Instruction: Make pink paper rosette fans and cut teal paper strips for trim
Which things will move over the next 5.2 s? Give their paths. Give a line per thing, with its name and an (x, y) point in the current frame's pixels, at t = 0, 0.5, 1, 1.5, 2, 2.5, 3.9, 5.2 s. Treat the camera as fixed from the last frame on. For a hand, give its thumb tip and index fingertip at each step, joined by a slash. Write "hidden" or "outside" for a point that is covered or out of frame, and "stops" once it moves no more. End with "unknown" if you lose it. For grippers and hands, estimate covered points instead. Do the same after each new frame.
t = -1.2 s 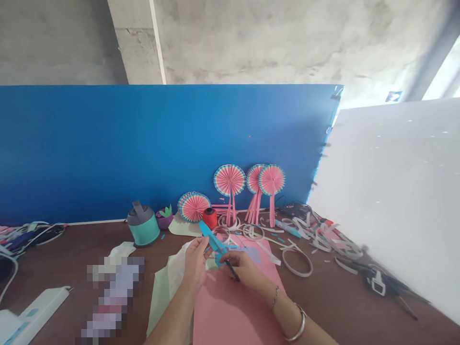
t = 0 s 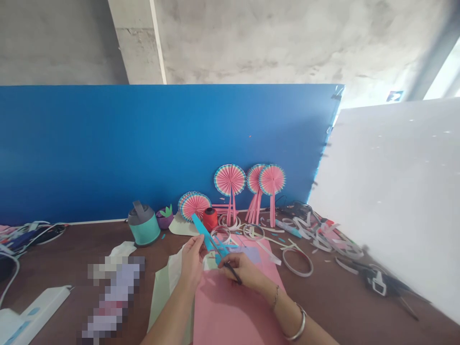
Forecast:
teal paper strip: (206, 236) (206, 236) (215, 239) (216, 239) (214, 237) (214, 238) (219, 247) (221, 250)
left hand: (207, 236)/(203, 243) (205, 235)/(203, 243) (216, 239)/(213, 247) (217, 239)/(214, 247) (217, 239)/(214, 247) (211, 236)/(212, 242) (218, 240)/(215, 249) (221, 242)/(217, 252)

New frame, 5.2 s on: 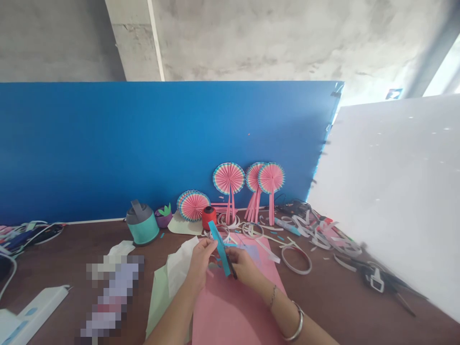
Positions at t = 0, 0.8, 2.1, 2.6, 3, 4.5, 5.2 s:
teal paper strip: (220, 248) (224, 252) (217, 245) (212, 247) (214, 245) (203, 239) (203, 235)
black-handled scissors: (229, 262) (230, 260) (232, 248) (230, 253) (232, 249) (221, 261) (221, 261)
left hand: (219, 241)/(215, 251) (223, 245)/(219, 253) (215, 238)/(212, 249) (220, 239)/(221, 243) (221, 243)/(221, 247) (201, 233)/(201, 240) (205, 234)/(204, 239)
right hand: (220, 264)/(218, 262) (223, 262)/(222, 259) (229, 245)/(222, 252) (227, 264)/(226, 234) (228, 252)/(223, 240) (215, 273)/(219, 268) (213, 276)/(218, 269)

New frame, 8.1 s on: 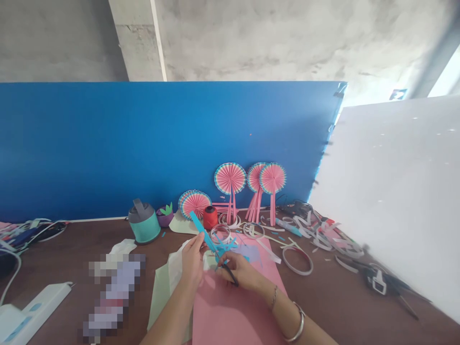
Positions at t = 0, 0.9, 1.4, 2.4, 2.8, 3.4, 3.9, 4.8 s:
teal paper strip: (204, 234) (204, 233) (204, 233) (204, 234) (203, 233) (202, 233) (202, 232) (213, 237)
left hand: (206, 234)/(205, 238) (206, 234)/(205, 239) (207, 234)/(205, 239) (205, 234)/(203, 238) (205, 234)/(203, 238) (205, 234)/(203, 238) (206, 235)/(203, 238) (215, 238)/(214, 230)

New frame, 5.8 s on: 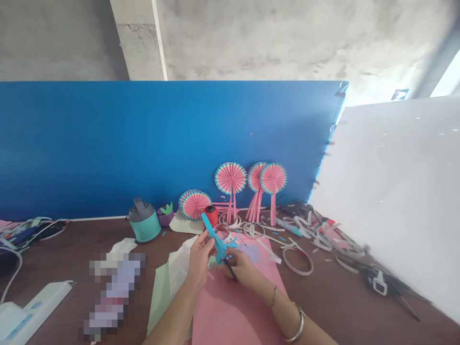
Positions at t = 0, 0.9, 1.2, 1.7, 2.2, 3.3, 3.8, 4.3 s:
teal paper strip: (214, 237) (213, 236) (212, 238) (215, 241) (218, 245) stops
right hand: (219, 270)/(222, 264) (218, 270)/(223, 264) (219, 271)/(223, 265) (225, 274)/(222, 264) (218, 268)/(221, 253) stops

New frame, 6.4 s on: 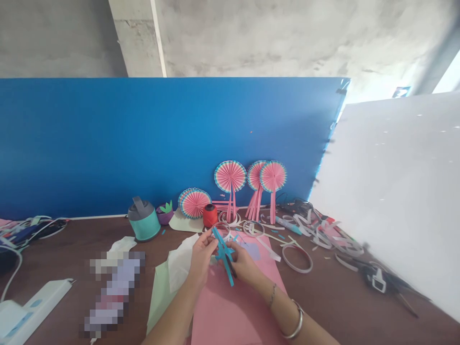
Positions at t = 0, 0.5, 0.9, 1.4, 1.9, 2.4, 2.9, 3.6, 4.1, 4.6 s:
teal paper strip: (224, 255) (225, 255) (224, 254) (224, 254) (220, 253) (219, 259) (216, 248) (218, 246) (222, 253) (218, 243)
black-handled scissors: (229, 261) (229, 261) (229, 261) (229, 261) (228, 252) (230, 252) (239, 242) (234, 246) (238, 244) (234, 245)
left hand: (220, 239)/(218, 229) (220, 239)/(219, 229) (220, 239)/(221, 232) (220, 239)/(221, 233) (211, 241)/(210, 240) (218, 246)/(221, 242) (203, 235)/(202, 233) (208, 233)/(209, 227) (226, 244)/(227, 245) (217, 236)/(214, 243)
right hand: (215, 262)/(220, 252) (217, 262)/(220, 252) (219, 262)/(220, 251) (218, 261)/(221, 252) (222, 257)/(220, 244) (229, 247)/(222, 257) (239, 234)/(236, 244) (226, 256)/(224, 247) (230, 251)/(226, 248) (227, 253)/(224, 246)

